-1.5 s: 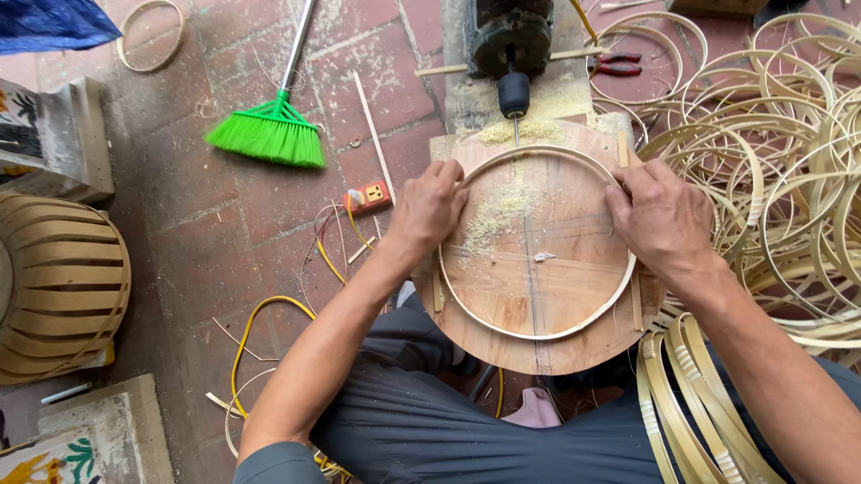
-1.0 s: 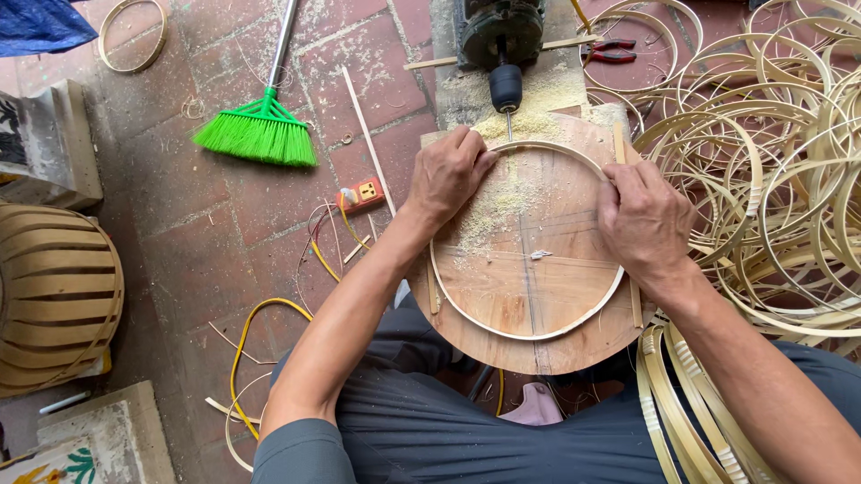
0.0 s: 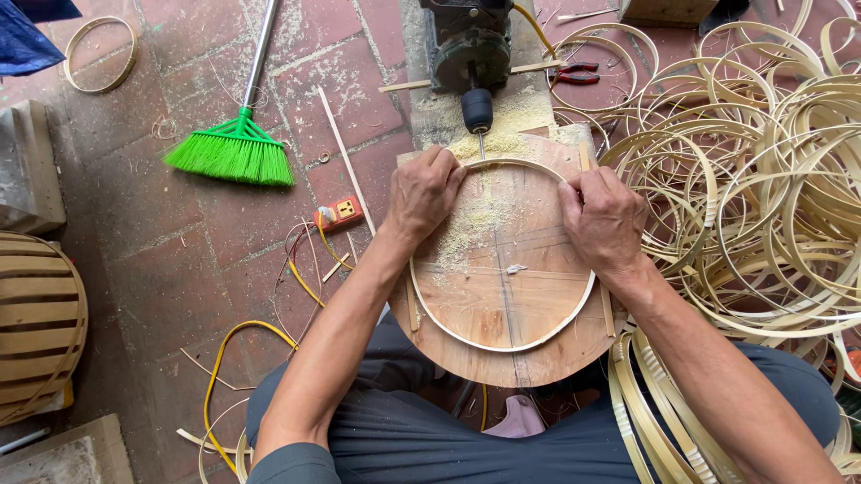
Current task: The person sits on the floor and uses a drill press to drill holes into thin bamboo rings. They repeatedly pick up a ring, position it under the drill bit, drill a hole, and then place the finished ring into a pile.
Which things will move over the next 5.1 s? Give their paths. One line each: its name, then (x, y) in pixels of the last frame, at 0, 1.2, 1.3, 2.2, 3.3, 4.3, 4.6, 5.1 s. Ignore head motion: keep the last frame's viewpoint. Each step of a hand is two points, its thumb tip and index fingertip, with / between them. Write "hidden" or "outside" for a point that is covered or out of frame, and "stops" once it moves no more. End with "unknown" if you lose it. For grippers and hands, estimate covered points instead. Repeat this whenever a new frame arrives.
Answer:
thin bamboo ring: (502, 255) (514, 272) (512, 271) (511, 267) (512, 269) (520, 313) (604, 319) hidden
left hand: (463, 169)/(447, 173) (458, 200)/(443, 197) (467, 194)/(450, 189) (463, 188)/(447, 188) (455, 188)/(442, 193) (454, 212)/(440, 218) (566, 229)/(560, 238) outside/(708, 477)
right hand: (563, 186)/(573, 192) (585, 215)/(588, 209) (579, 214)/(580, 203) (566, 197)/(582, 204) (563, 198)/(577, 206) (596, 228)/(599, 232) (739, 292)/(738, 253) outside/(827, 469)

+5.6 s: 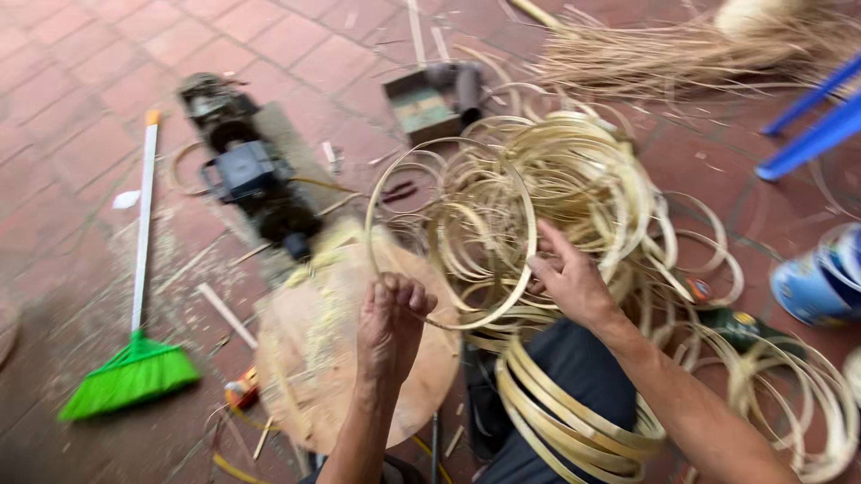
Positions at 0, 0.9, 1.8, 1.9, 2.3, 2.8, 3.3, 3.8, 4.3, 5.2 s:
thin bamboo ring: (451, 233) (448, 345) (316, 397) (324, 310) (324, 310) (324, 310) (150, 330) (397, 336) (387, 331) (382, 329)
left hand: (377, 288)/(392, 294) (377, 341)/(391, 337) (427, 387)/(421, 356) (460, 431)/(456, 417) (284, 390)/(277, 381) (332, 343)/(327, 349) (95, 365)/(75, 346) (337, 296)/(333, 294) (333, 286)/(322, 288) (332, 283)/(321, 289)
right hand: (536, 264)/(546, 227) (448, 260)/(410, 252) (322, 325)/(345, 304) (312, 347)/(310, 297) (461, 277)/(458, 263) (509, 267)/(499, 254) (375, 229)/(368, 206) (392, 265)/(389, 248) (385, 258)/(394, 258) (385, 257)/(395, 256)

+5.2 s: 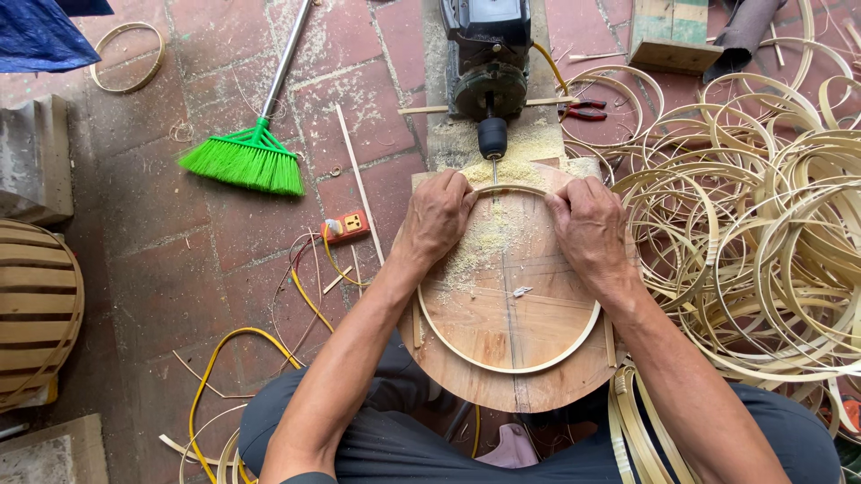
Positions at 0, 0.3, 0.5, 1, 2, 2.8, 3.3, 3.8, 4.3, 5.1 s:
thin bamboo ring: (509, 278) (513, 291) (520, 282) (522, 268) (513, 263) (507, 308) (522, 280) (514, 276) stops
left hand: (474, 196)/(462, 198) (483, 200)/(468, 202) (458, 205)/(446, 206) (472, 187)/(458, 186) (466, 184)/(453, 185) (433, 238)/(424, 224) (470, 210)/(459, 206) (473, 199)/(459, 198) stops
right hand: (549, 200)/(561, 206) (556, 207)/(567, 211) (592, 259)/(617, 234) (587, 226)/(598, 213) (564, 196)/(577, 201) (591, 294)/(609, 267) (597, 246)/(608, 230) (582, 217)/(586, 214) (579, 220)/(586, 222) (576, 213)/(584, 211)

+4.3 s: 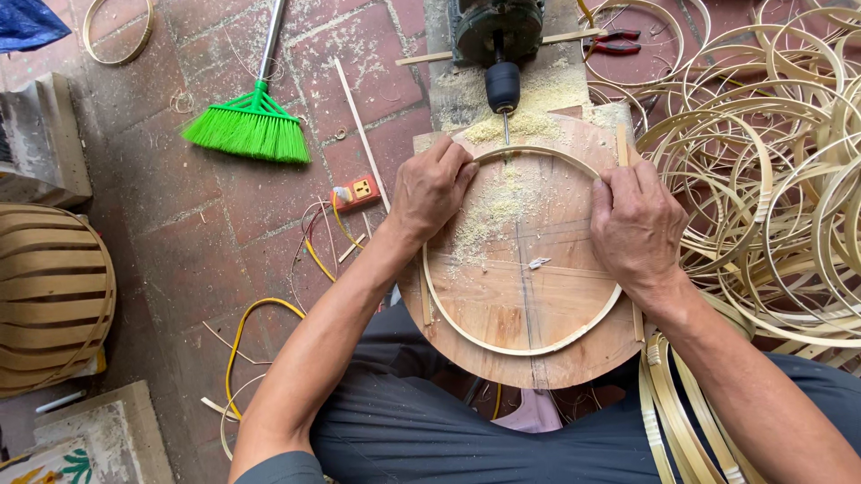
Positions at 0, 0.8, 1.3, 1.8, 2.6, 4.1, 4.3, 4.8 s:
thin bamboo ring: (523, 250) (524, 249) (520, 252) (520, 253) (554, 254) (530, 247) (529, 250) (524, 251)
left hand: (475, 166)/(459, 167) (472, 164)/(456, 167) (466, 164)/(451, 169) (465, 163)/(451, 172) (465, 191)/(454, 191) (477, 160)/(461, 162) stops
right hand: (597, 185)/(606, 186) (593, 177)/(603, 174) (586, 178)/(597, 177) (586, 180)/(595, 180) (642, 263)/(669, 229) (606, 185)/(621, 197) (606, 188)/(623, 198) (597, 193)/(613, 202)

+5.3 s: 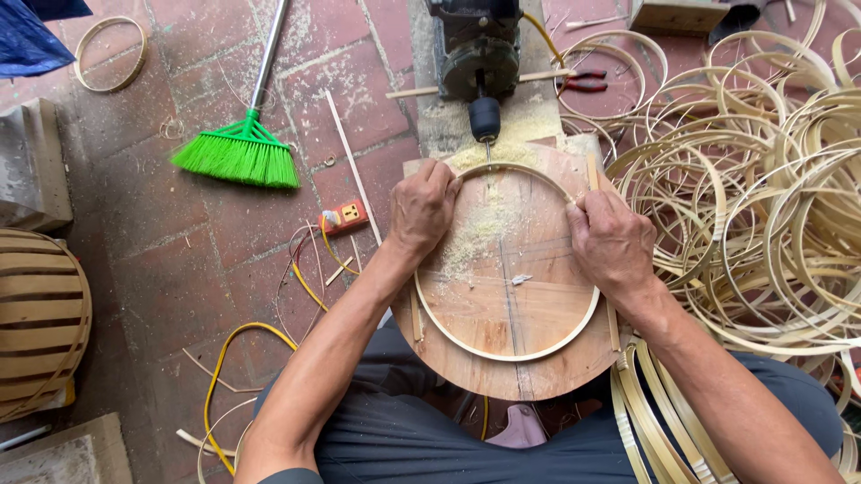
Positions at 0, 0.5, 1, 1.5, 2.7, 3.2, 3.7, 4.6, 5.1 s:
thin bamboo ring: (507, 261) (532, 307) (680, 285) hidden hidden hidden hidden hidden hidden
thin bamboo ring: hidden hidden hidden (776, 406) (507, 255) (509, 254) (509, 249) (508, 254) (511, 263)
left hand: (459, 180)/(445, 188) (477, 200)/(459, 204) (664, 223)/(666, 206) (715, 409)/(716, 401) (460, 184)/(455, 171) (468, 173)/(459, 172) (470, 167)/(458, 169) (467, 171)/(458, 173) (460, 175)/(457, 175)
right hand: (570, 210)/(582, 218) (620, 235)/(627, 234) outside/(833, 245) outside/(814, 454) (551, 174)/(556, 170) (542, 173)/(553, 172) (542, 169)/(553, 169) (542, 170)/(552, 173) (579, 197)/(599, 187)

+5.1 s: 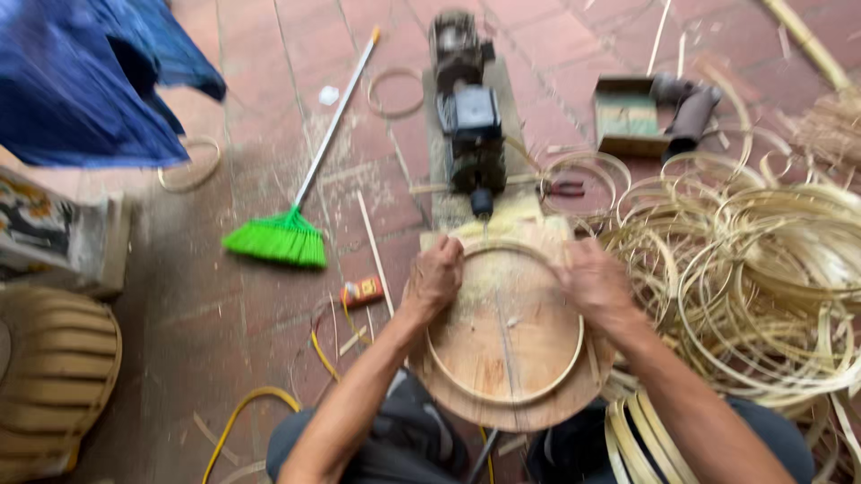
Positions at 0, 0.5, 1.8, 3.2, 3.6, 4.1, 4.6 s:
left hand: (462, 248)/(459, 249) (470, 256)/(458, 254) (465, 246)/(451, 246) (441, 279)/(435, 273) (476, 258)/(468, 254) (469, 251)/(457, 250) (466, 248)/(454, 249)
right hand: (556, 267)/(571, 260) (555, 269)/(565, 251) (549, 255)/(562, 258) (567, 302)/(575, 284) (542, 265)/(546, 245) (555, 258)/(563, 263) (549, 254)/(559, 253)

